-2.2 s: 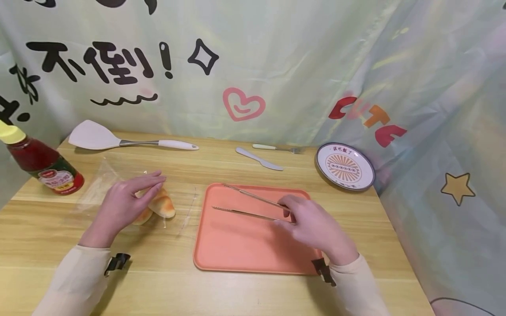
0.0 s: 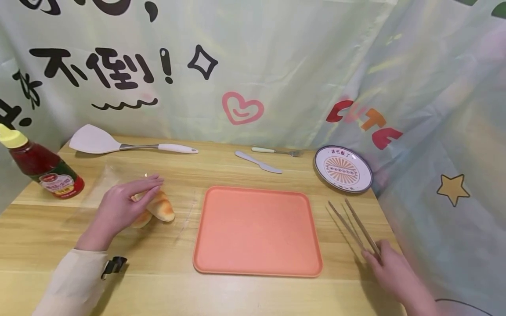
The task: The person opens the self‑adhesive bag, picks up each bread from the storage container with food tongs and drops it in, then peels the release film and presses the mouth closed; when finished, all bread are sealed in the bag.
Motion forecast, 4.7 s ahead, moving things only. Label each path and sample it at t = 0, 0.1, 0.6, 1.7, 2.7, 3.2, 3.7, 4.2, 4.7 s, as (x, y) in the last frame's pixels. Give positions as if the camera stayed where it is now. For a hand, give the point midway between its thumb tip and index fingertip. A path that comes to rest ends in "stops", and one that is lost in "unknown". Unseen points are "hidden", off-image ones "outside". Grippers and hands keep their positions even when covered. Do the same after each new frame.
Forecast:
right hand: (375, 251) (376, 253) (375, 258) (375, 239) (258, 217) (205, 236) (171, 243) (158, 241) (157, 235)

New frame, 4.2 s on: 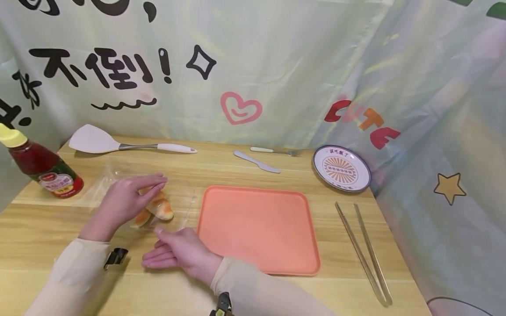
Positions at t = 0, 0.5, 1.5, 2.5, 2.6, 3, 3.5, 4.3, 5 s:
clear plastic bag with bread: (147, 206) (147, 206) (148, 206) (150, 205) (150, 207) (159, 209) (181, 210) (234, 202) (247, 208)
left hand: (166, 184) (166, 184) (163, 182) (159, 177) (158, 175) (150, 168) (162, 166) (205, 179) (210, 175)
right hand: (156, 240) (155, 234) (156, 232) (156, 221) (160, 217) (179, 200) (214, 179) (260, 169) (274, 170)

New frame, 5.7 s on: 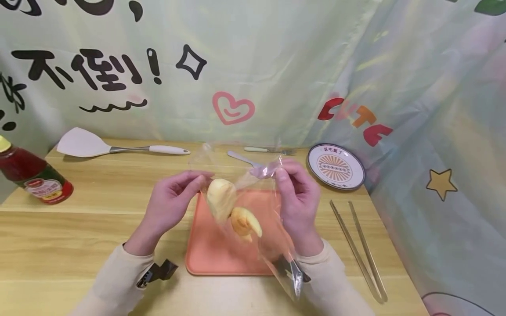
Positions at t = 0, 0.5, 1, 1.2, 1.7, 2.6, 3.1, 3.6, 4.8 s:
clear plastic bag with bread: (241, 209) (233, 192) (232, 191) (232, 192) (234, 194) (243, 200) (241, 200) (233, 206) (230, 210)
left hand: (211, 178) (190, 166) (186, 160) (183, 158) (187, 158) (200, 168) (206, 167) (213, 169) (217, 168)
right hand: (279, 173) (293, 169) (291, 167) (288, 169) (292, 168) (304, 172) (305, 176) (329, 164) (215, 164)

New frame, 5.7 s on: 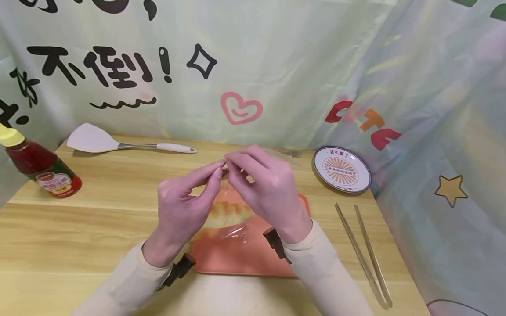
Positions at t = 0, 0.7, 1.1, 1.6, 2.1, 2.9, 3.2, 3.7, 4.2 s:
clear plastic bag with bread: (237, 207) (241, 206) (237, 208) (238, 204) (239, 200) (238, 197) (237, 196) stops
thin clear release film strip: hidden hidden hidden (247, 151) (270, 145) (317, 141) (332, 137) (336, 138) (345, 140)
left hand: (226, 168) (225, 165) (225, 167) (220, 164) (215, 166) (205, 158) (199, 156) stops
right hand: (232, 163) (241, 156) (230, 158) (264, 141) (298, 132) (357, 120) (380, 121) (394, 122) (405, 127)

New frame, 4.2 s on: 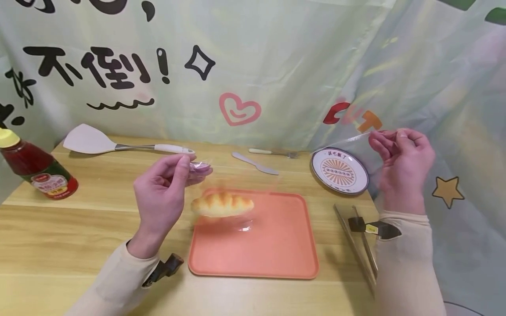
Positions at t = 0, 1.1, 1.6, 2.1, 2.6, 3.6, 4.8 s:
clear plastic bag with bread: (232, 197) (228, 199) (228, 199) (228, 201) (229, 203) (230, 201) (249, 210)
thin clear release film strip: (343, 141) (348, 214) (337, 228) (329, 236) (328, 236) hidden (328, 235)
left hand: (196, 158) (196, 155) (196, 155) (197, 156) (200, 158) (197, 156) (206, 176)
right hand: (403, 129) (360, 183) (340, 198) (328, 202) (325, 201) (281, 202) (310, 185)

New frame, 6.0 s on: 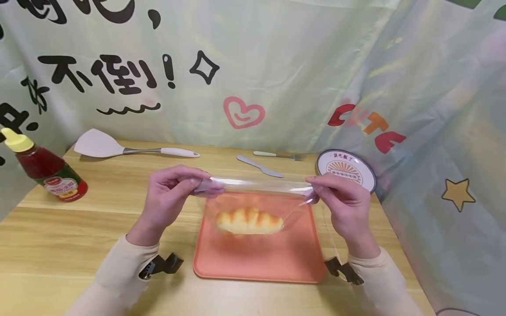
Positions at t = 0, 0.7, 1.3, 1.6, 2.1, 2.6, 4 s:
clear plastic bag with bread: (251, 212) (251, 211) (251, 210) (250, 209) (251, 209) (250, 211) (235, 217)
left hand: (206, 180) (202, 185) (210, 185) (210, 176) (211, 180) (217, 180) (226, 186)
right hand: (317, 186) (324, 186) (315, 183) (313, 183) (316, 187) (319, 189) (242, 190)

